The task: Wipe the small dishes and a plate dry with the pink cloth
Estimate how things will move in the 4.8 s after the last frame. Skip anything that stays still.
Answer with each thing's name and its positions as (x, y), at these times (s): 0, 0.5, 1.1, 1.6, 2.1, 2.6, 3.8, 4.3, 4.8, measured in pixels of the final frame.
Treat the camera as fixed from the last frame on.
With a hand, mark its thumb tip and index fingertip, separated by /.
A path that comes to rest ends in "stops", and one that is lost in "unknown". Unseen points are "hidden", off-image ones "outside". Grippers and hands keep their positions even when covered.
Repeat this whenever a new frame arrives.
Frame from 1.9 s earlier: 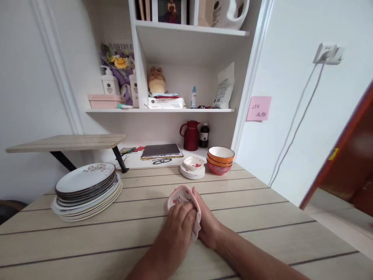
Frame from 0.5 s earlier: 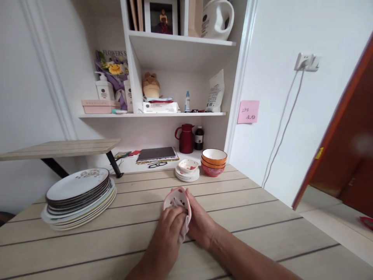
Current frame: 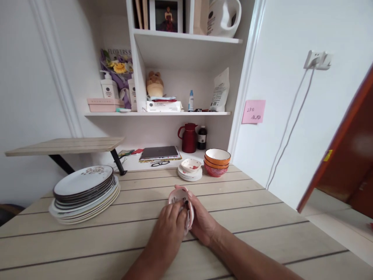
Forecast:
pink cloth: (186, 216) (183, 223) (188, 231) (190, 226) (185, 225) (187, 224) (151, 203) stops
small pink patterned dish: (181, 208) (182, 207) (183, 211) (184, 207) (184, 208) (182, 209) hidden hidden (191, 166)
left hand: (180, 217)/(187, 210) (185, 224)/(187, 220) (190, 228)/(192, 227) (191, 225)/(195, 223) (187, 224)/(191, 223) (187, 225)/(193, 222) (150, 190)/(152, 198) stops
right hand: (188, 191)/(177, 189) (189, 188)/(174, 193) (186, 202)/(181, 195) (190, 200)/(190, 202) (194, 191)/(193, 190) (190, 206)/(197, 214) unknown

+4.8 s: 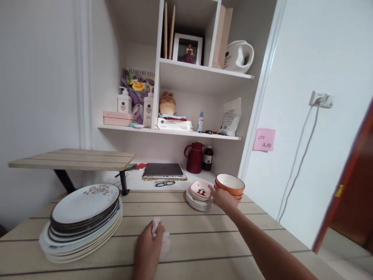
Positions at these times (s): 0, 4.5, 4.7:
pink cloth: (161, 238) (145, 234) (155, 242)
white floral plate with dark rim: (86, 202) (179, 222) (193, 240)
left hand: (162, 222)/(163, 232) (140, 217)/(148, 218) (152, 221)/(156, 218)
right hand: (210, 190)/(213, 192) (190, 209)/(186, 204) (202, 223)/(197, 218)

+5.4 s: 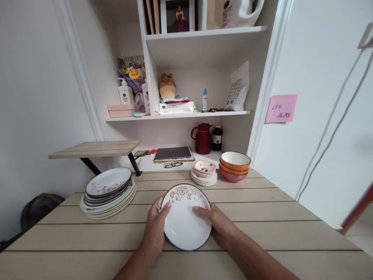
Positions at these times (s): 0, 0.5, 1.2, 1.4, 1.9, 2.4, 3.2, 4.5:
pink cloth: (159, 206) (159, 205) hidden hidden hidden hidden (167, 210) (192, 206)
white floral plate with dark rim: (186, 217) (184, 216) (187, 217) (188, 217) (188, 217) (188, 218) (195, 202) (193, 202)
left hand: (173, 202)/(171, 196) (171, 201)/(170, 195) (178, 215)/(165, 186) (178, 217)/(167, 186) (177, 216)/(171, 187) (175, 203)/(167, 187) (167, 201)/(164, 195) (184, 218)/(196, 201)
right hand: (194, 209)/(188, 199) (194, 207)/(189, 199) (195, 206)/(191, 200) (195, 207)/(191, 199) (194, 209)/(188, 200) (196, 208)/(189, 203) (206, 195)/(200, 194) (203, 194)/(197, 193)

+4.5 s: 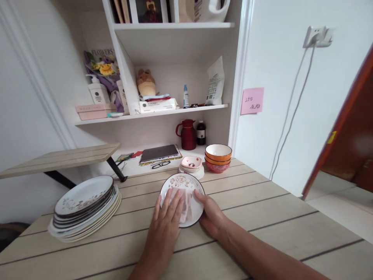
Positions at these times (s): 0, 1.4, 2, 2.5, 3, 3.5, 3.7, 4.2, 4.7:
pink cloth: (182, 205) (183, 214) (186, 213) (182, 211) (188, 217) (181, 196) (171, 206) (168, 205) (170, 208)
white floral plate with dark rim: (183, 200) (175, 207) (177, 206) (179, 208) (186, 211) (188, 193) (178, 203) (180, 200) (183, 198)
left hand: (175, 219)/(185, 198) (179, 220)/(188, 206) (191, 231)/(202, 220) (187, 227)/(196, 215) (199, 236)/(208, 226) (177, 215)/(184, 206) (167, 204)/(162, 197) (171, 205)/(146, 190) (174, 199)/(166, 193)
right hand: (192, 190)/(187, 190) (186, 199)/(175, 201) (190, 190)/(181, 202) (189, 195)/(180, 200) (194, 189)/(186, 201) (196, 190)/(190, 189) (186, 196)/(182, 196) (189, 195)/(185, 194) (189, 192)/(183, 192)

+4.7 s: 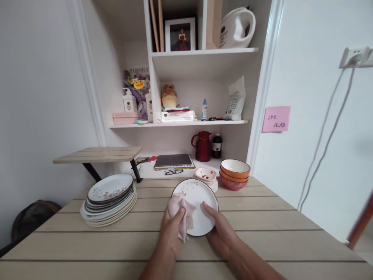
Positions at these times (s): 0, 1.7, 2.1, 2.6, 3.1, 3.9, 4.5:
pink cloth: (181, 215) (175, 217) (187, 222) (187, 225) (183, 220) (187, 226) (185, 222)
white floral plate with dark rim: (195, 208) (183, 201) (196, 208) (201, 220) (192, 207) (203, 221) (194, 210)
left hand: (186, 206)/(178, 199) (183, 207)/(178, 201) (194, 212)/(187, 205) (192, 216)/(188, 208) (189, 212)/(179, 202) (194, 219)/(192, 211) (191, 213)/(187, 205)
right hand: (202, 202)/(195, 201) (197, 210)/(198, 195) (210, 200)/(211, 192) (210, 202)/(210, 189) (204, 208)/(206, 197) (212, 205)/(209, 191) (208, 204)/(208, 195)

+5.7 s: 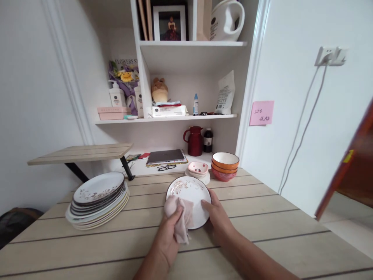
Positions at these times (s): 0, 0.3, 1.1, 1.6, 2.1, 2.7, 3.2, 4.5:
pink cloth: (180, 216) (181, 220) (176, 214) (180, 219) (172, 219) (170, 221) (180, 226) (189, 251)
white floral plate with dark rim: (189, 203) (195, 210) (184, 201) (190, 207) (180, 205) (178, 203) (192, 213) (200, 226)
left hand: (185, 206)/(182, 199) (189, 211)/(188, 206) (179, 203)/(173, 197) (187, 210)/(185, 205) (177, 208)/(173, 202) (176, 210)/(172, 202) (185, 217)/(181, 206) (190, 226)/(191, 217)
right hand: (202, 200)/(203, 186) (207, 199)/(200, 184) (195, 203)/(198, 185) (202, 204)/(197, 189) (194, 204)/(192, 191) (187, 208)/(187, 200) (206, 211)/(199, 198) (205, 202)/(199, 195)

